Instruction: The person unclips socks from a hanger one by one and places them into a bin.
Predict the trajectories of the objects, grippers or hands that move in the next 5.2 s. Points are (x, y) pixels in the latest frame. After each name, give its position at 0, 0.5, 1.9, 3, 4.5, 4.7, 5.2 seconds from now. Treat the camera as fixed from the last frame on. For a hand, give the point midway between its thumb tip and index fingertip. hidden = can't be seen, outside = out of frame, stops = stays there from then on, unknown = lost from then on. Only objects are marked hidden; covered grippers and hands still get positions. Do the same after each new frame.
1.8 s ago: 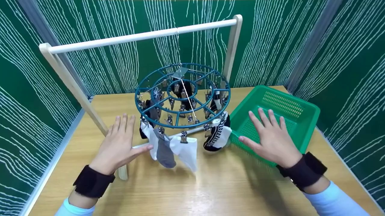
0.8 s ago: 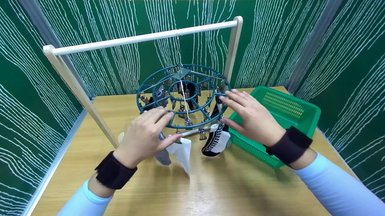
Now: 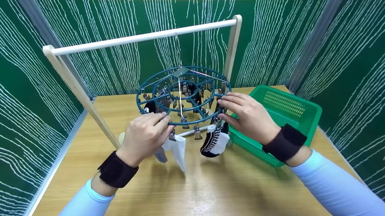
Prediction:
black and white checkered sock: (215, 142) (215, 142) (215, 142) (215, 142) (215, 142) (215, 142) (204, 145)
left hand: (179, 120) (167, 115) (189, 115) (206, 124) stops
right hand: (226, 109) (229, 103) (222, 107) (221, 106) (225, 142) (220, 146) (209, 152)

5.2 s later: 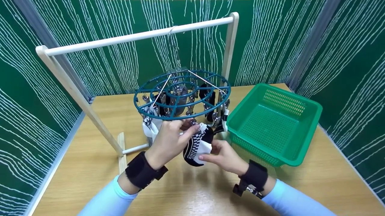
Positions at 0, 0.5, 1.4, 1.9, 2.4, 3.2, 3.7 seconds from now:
black and white checkered sock: (198, 147) (197, 147) (203, 148) (211, 150) (231, 139) (264, 103) (268, 94)
left hand: (205, 126) (205, 125) (201, 126) (201, 125) (198, 126) stops
right hand: (208, 152) (207, 150) (214, 155) (222, 154) (242, 138) (274, 96) (278, 93)

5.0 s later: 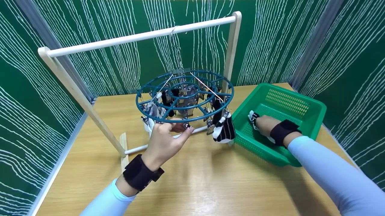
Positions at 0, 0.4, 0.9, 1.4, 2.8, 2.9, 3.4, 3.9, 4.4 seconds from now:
black and white checkered sock: (254, 121) (261, 135) stops
left hand: (200, 128) (199, 129) (198, 128) (196, 128) (201, 114) (199, 113) (187, 113) (170, 111) (155, 105)
right hand: (268, 128) (265, 128) (257, 98) (238, 94) (234, 94) (234, 94) (232, 96) (231, 96) (228, 100)

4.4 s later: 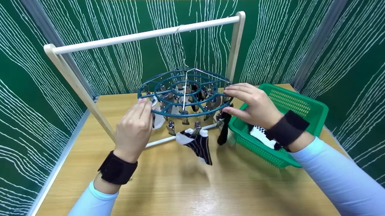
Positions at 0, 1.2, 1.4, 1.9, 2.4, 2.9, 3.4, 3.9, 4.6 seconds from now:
left hand: (158, 104) (176, 116) (190, 125) (203, 125) stops
right hand: (231, 99) (230, 100) (231, 100) (231, 100) (231, 101) (235, 101) (240, 116) (225, 140) (208, 147)

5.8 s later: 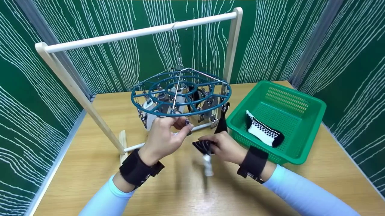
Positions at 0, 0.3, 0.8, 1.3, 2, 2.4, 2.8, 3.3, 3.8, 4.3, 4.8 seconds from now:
black sock with thin white stripes: (205, 152) (210, 151) (227, 141) (251, 123) (266, 102) (260, 108) (254, 120) (250, 124) stops
right hand: (212, 141) (218, 138) (233, 130) (258, 111) (276, 92) (276, 98) (275, 114) (270, 124) (266, 120) (258, 98) (240, 91)

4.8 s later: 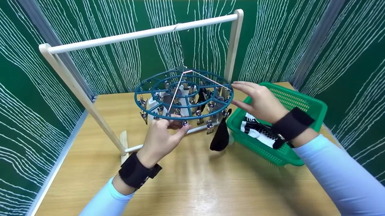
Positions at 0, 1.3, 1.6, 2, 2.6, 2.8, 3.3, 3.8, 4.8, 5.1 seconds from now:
left hand: (197, 123) (201, 114) (192, 110) (174, 107) (158, 108) (156, 107) (155, 105) (180, 122) (200, 124) (201, 125)
right hand: (240, 93) (236, 87) (236, 87) (232, 92) (234, 96) (233, 97) (232, 96) (233, 96) (233, 99) (234, 102)

